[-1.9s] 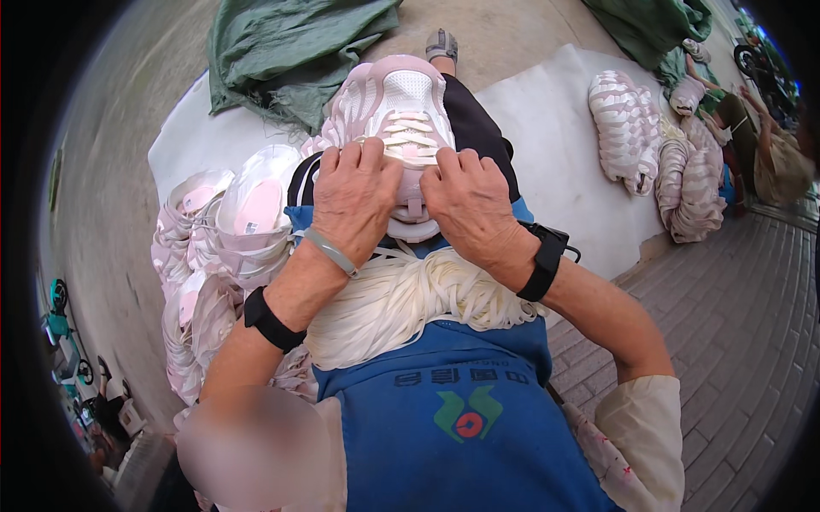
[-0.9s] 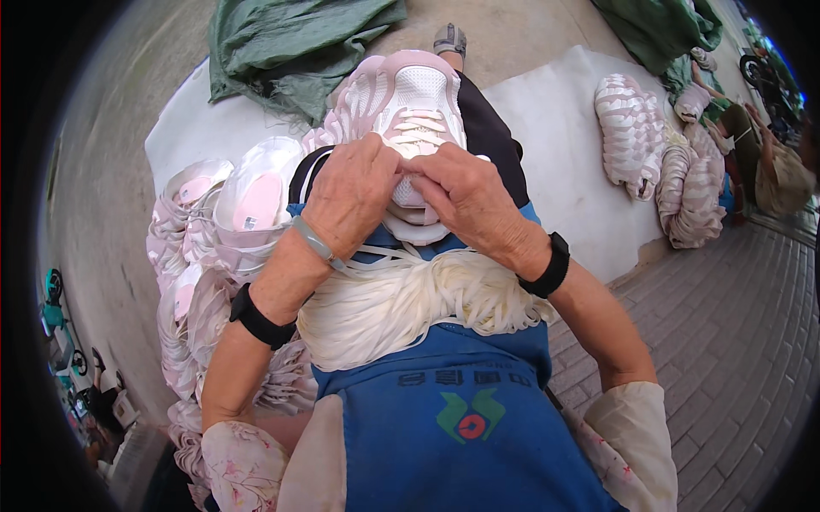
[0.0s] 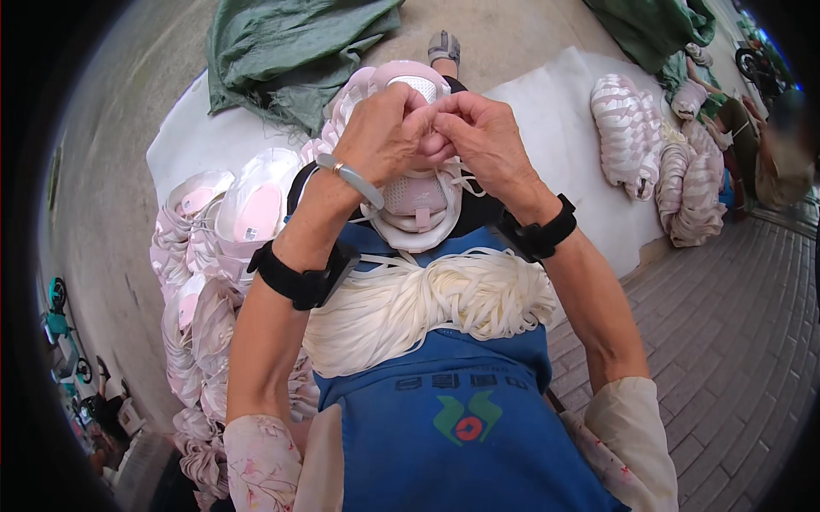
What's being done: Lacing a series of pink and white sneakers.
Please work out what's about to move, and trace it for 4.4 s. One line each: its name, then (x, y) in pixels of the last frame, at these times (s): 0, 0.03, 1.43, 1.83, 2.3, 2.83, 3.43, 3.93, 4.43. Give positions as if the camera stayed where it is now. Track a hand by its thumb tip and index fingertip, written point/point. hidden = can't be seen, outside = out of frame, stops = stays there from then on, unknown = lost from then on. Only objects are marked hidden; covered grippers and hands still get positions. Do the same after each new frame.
pink and white sneaker upper: (414, 173) (414, 170) (424, 150) (303, 143) (254, 218) (241, 239) (250, 211) stops
pink and white sneaker upper: hidden hidden hidden (408, 151) (412, 152) (405, 157) (400, 159) (396, 164) (403, 167)
left hand: (428, 113)/(417, 116) (427, 109)/(417, 111) (446, 227)/(437, 221) (225, 137)/(260, 120) (210, 245)/(233, 231) (211, 291)/(228, 273) (384, 176)/(369, 172) (383, 206)/(373, 203) (384, 214)/(371, 206)
right hand: (440, 116)/(431, 119) (441, 114)/(432, 117) (499, 116)/(477, 118) (432, 179)/(438, 150) (443, 183)/(451, 167) (439, 158)/(453, 144) (443, 177)/(448, 166) (442, 203)/(447, 194) (474, 199)/(478, 183)

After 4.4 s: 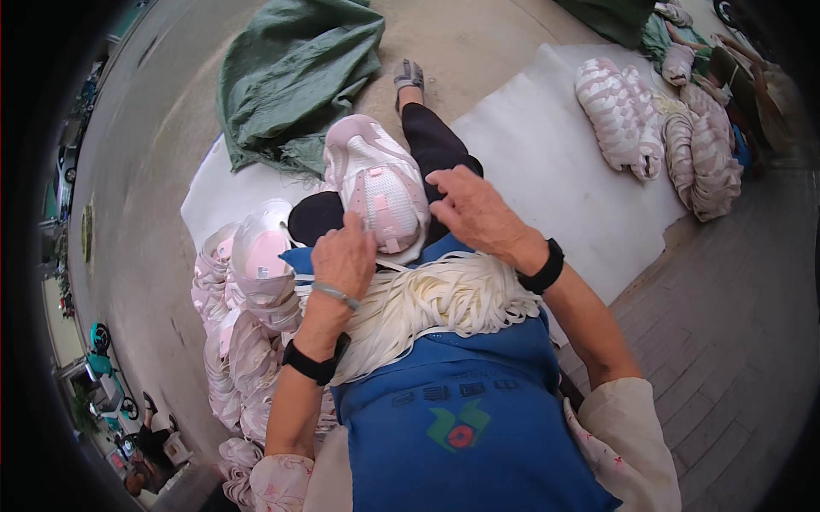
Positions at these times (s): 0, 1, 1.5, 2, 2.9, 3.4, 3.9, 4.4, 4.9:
white flat shoelace: hidden (534, 258) (616, 244) (578, 231) (362, 241) (395, 213) (358, 221) (376, 218) (368, 263)
left hand: (368, 235)/(356, 230) (503, 302)/(503, 253) (500, 299)/(501, 251) (503, 297)/(500, 252) (207, 179)/(232, 190) (159, 251)/(166, 244) (249, 264)/(253, 251) (311, 349)/(325, 355) (283, 283)/(291, 285)
right hand: (436, 205)/(438, 191) (553, 246)/(549, 247) (717, 199)/(714, 198) (726, 128)/(721, 118) (407, 248)/(393, 211) (610, 156)/(608, 167) (440, 182)/(438, 174) (499, 211)/(490, 204) (441, 224)/(437, 212)

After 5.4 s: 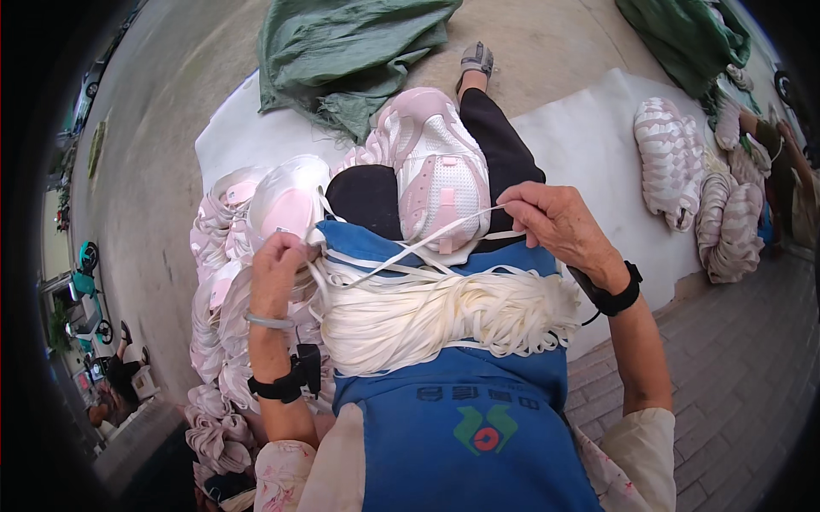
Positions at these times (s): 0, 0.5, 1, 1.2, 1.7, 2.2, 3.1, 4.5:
white flat shoelace: (413, 248) (416, 231) (427, 225) (449, 212) (491, 190) (476, 202) (445, 223) (448, 224)
left hand: (301, 246)/(302, 249) (208, 217)/(214, 189) (394, 181)/(391, 179) (421, 190)/(408, 187) (451, 196)/(442, 184) (466, 210)/(456, 221) (365, 172)/(375, 168) (440, 165)/(439, 156)
right hand: (511, 208)/(506, 209) (517, 234)/(516, 218) (505, 246)/(511, 245) (505, 202)/(502, 199) (506, 194)/(503, 201) (503, 220)/(487, 207) (534, 186)/(527, 181) (471, 166)/(475, 161)

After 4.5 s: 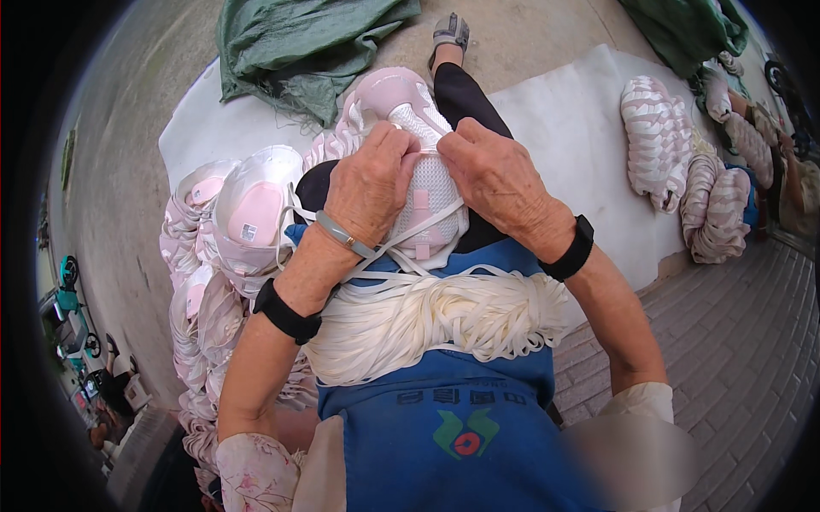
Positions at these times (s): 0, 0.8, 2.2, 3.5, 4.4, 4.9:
pink and white sneaker upper: (418, 166) (418, 168) (421, 166) (416, 164) (405, 180) (405, 180)
white flat shoelace: (423, 225) (421, 225) (421, 224) (407, 233) (365, 227) (375, 225)
left hand: (412, 158)/(410, 149) (413, 157)/(411, 148) (398, 171)/(390, 162) (363, 179)/(358, 176) (351, 269)/(370, 248) (365, 261)/(373, 259)
right hand: (448, 158)/(452, 152) (443, 156)/(448, 152) (448, 161)/(444, 152) (416, 176)/(408, 156) (387, 208)/(369, 224) (391, 223)/(370, 216)

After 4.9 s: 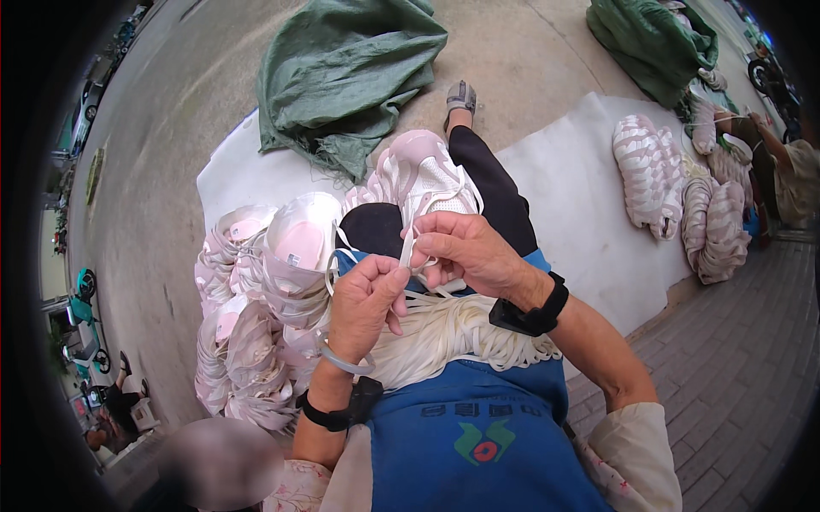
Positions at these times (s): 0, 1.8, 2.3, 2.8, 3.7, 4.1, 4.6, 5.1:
white flat shoelace: (409, 243) (271, 254) (384, 239) (432, 236) (429, 200) (418, 194) (437, 197) (436, 195)
right hand: (422, 239)/(405, 238) (484, 196)/(480, 197) (451, 255)/(448, 219) (747, 183)/(731, 163) (467, 206)/(466, 203) (451, 206)/(446, 202) (481, 202)/(482, 206) (473, 195)/(478, 195)

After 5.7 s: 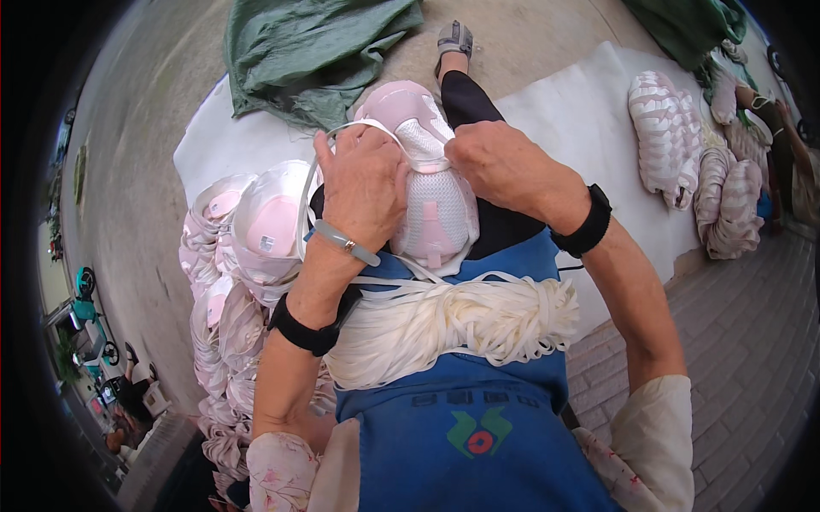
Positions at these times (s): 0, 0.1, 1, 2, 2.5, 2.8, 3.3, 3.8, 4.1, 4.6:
pink and white sneaker upper: (423, 175) (423, 177) (427, 182) (432, 171) (430, 170) (427, 173) (426, 175) (422, 181) (414, 182) (406, 181)
white flat shoelace: (425, 165) (425, 162) (429, 176) (445, 164) (447, 160) (444, 165) (446, 174) (436, 171) (418, 180) (420, 178)
left hand: (401, 163)/(394, 160) (406, 163)/(395, 160) (392, 200)/(404, 165) (440, 179)/(413, 166) (444, 177)/(415, 166) (446, 176)/(422, 168) (440, 194)/(426, 183) (423, 198)/(416, 191) (418, 202)/(409, 187) (405, 194)/(402, 164)
right hand: (460, 161)/(466, 162) (457, 157)/(467, 160) (462, 199)/(460, 177) (457, 178)/(464, 165) (460, 194)/(467, 177) (466, 184)/(468, 172) (469, 203)/(467, 190) (466, 205)/(464, 184) (443, 201)/(435, 189) (425, 197)/(432, 186)

